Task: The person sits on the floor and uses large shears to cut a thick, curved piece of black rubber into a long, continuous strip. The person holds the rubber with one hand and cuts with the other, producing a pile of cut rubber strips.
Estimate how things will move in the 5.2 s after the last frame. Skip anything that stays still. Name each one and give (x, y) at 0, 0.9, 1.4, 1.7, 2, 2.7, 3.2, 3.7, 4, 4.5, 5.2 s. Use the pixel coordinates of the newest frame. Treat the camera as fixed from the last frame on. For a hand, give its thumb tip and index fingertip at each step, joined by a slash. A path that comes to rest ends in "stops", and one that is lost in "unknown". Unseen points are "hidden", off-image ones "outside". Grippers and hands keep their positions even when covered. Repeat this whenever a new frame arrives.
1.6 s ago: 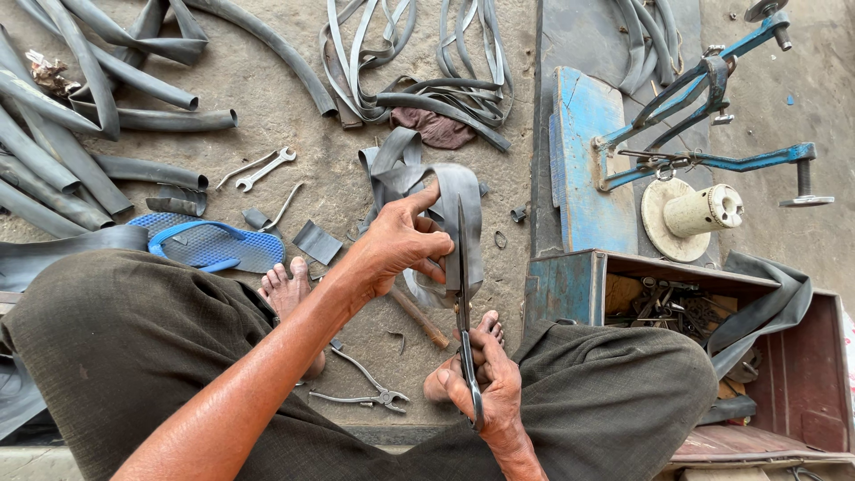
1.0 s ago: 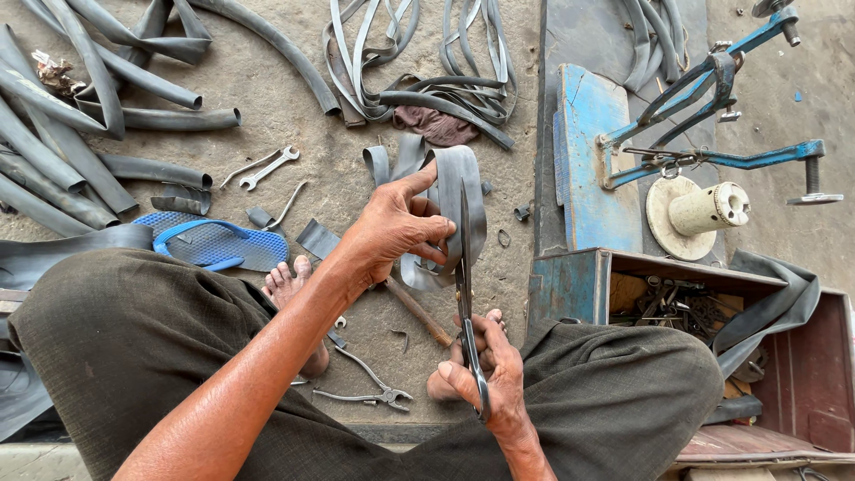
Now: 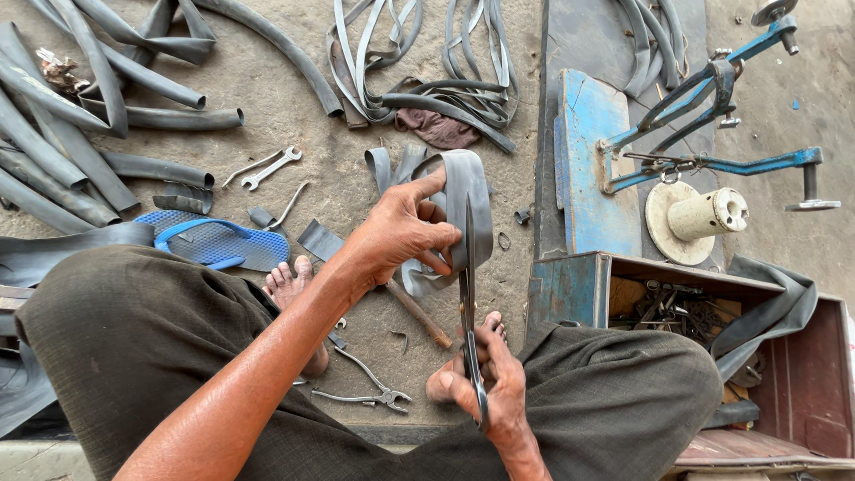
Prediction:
large metal shears: (469, 314) (465, 317) (468, 305) (465, 307) (463, 295) (460, 307) (463, 302) (463, 295) (463, 301) (460, 295) (462, 308)

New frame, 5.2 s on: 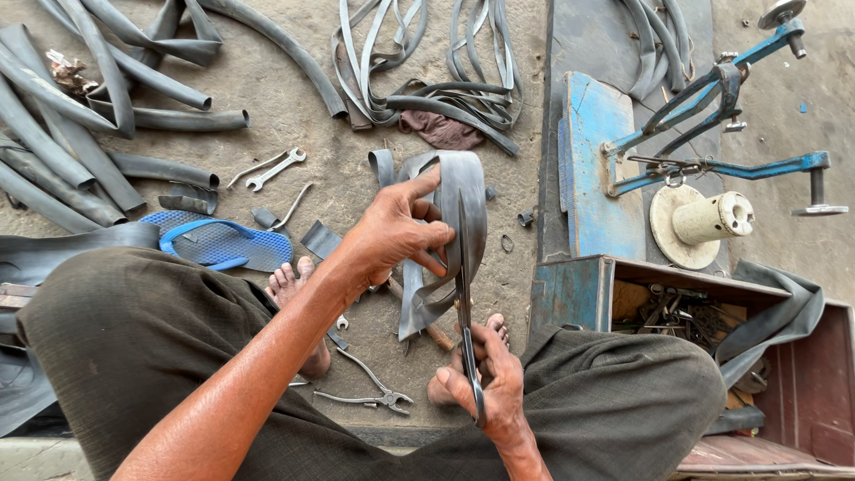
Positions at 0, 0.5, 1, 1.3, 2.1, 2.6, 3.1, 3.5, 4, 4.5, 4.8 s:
large metal shears: (465, 310) (463, 305) (465, 297) (463, 302) (472, 232) (463, 242) (460, 240) (460, 243) (453, 239) (454, 242) (448, 246)
wide gray-black rubber strip: (460, 214) (461, 222) (463, 213) (460, 215) (478, 142) (467, 141) (467, 142) (464, 146) (453, 139) (452, 137) (445, 138)
left hand: (453, 230)/(456, 172) (453, 243)/(454, 178) (453, 235)/(442, 173) (452, 240)/(439, 175) (468, 148)/(458, 79) (456, 163)/(455, 93) (454, 162)/(460, 99) (449, 167)/(449, 101) (442, 153)/(451, 96) (437, 160)/(452, 101) (435, 140)/(444, 87)
right hand: (444, 373)/(464, 325) (441, 366)/(459, 322) (441, 360)/(458, 316) (439, 361)/(457, 317) (440, 302)/(461, 253) (434, 305)/(454, 261) (431, 305)/(450, 259) (433, 304)/(451, 261) (425, 303)/(445, 258) (428, 303)/(446, 261) (420, 308)/(440, 264)

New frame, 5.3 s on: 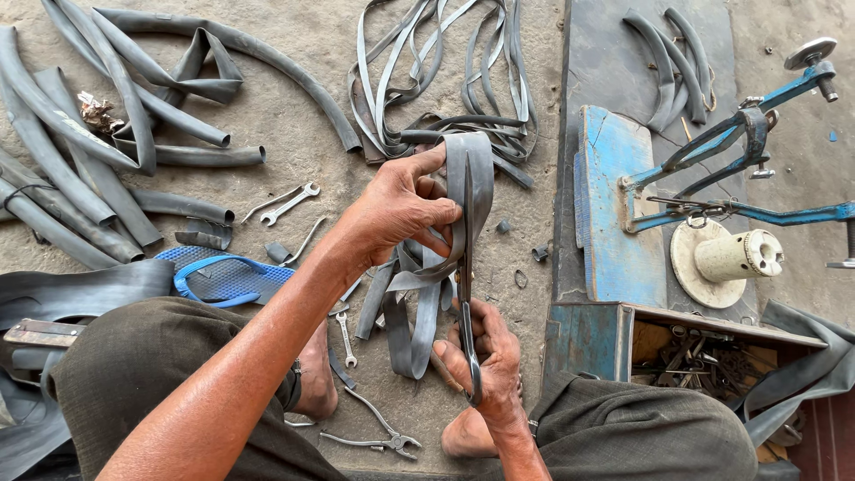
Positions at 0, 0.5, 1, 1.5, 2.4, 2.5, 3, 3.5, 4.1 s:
left hand: (457, 213)/(467, 150) (458, 210)/(466, 151) (457, 219)/(459, 153) (457, 218)/(461, 156) (456, 218)/(463, 156) (457, 217)/(458, 157) (449, 193)/(461, 149) (459, 207)/(467, 149) (459, 213)/(471, 155)

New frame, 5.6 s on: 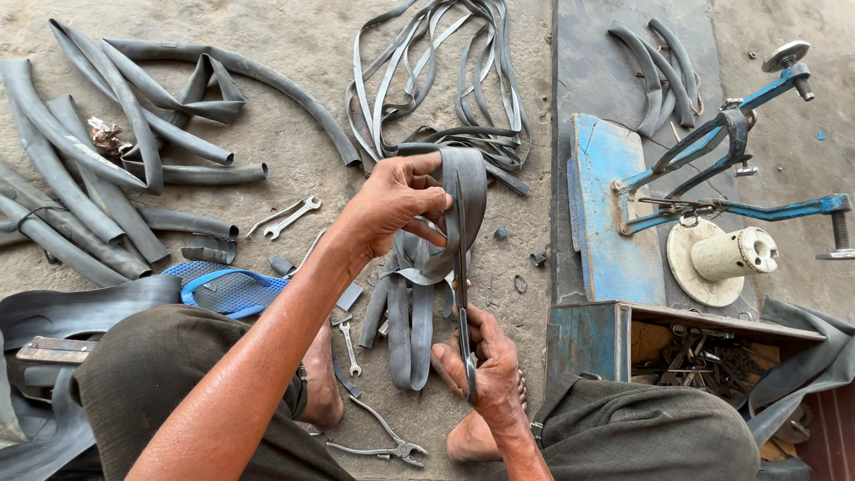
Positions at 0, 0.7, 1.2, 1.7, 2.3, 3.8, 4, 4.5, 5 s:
large metal shears: (462, 290) (467, 285) (467, 283) (464, 288) (464, 290) (465, 279) (465, 276) stops
wide gray-black rubber strip: (462, 210) (466, 206) (465, 206) (462, 209) (470, 208) (481, 205) (479, 201) (472, 195) (470, 195)
left hand: (452, 198)/(458, 160) (456, 217)/(452, 157) (456, 208)/(461, 166) (455, 194)/(461, 183) (459, 202)/(471, 190) (479, 186)/(485, 169) (477, 183)/(482, 172) (471, 176)/(472, 149) (466, 179)/(476, 151)
right hand: (435, 349)/(456, 309) (441, 344)/(460, 304) (439, 344)/(459, 302) (440, 347)/(458, 307) (434, 347)/(455, 307) (442, 332)/(461, 295) (442, 328)/(461, 293) (439, 324)/(455, 293) (435, 324)/(453, 292)

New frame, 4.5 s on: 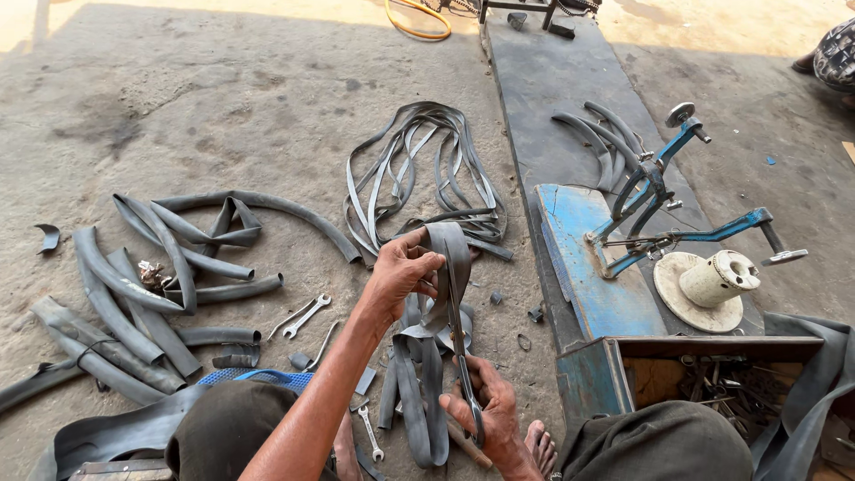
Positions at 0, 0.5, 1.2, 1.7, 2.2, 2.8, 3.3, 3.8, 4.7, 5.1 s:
left hand: (444, 257)/(443, 234) (440, 260)/(446, 235) (446, 267)/(450, 239) (444, 272)/(435, 226) (439, 268)/(448, 244) (444, 279)/(444, 232) (433, 266)/(428, 231) (442, 282)/(439, 235) (438, 283)/(437, 238) (433, 277)/(439, 241)

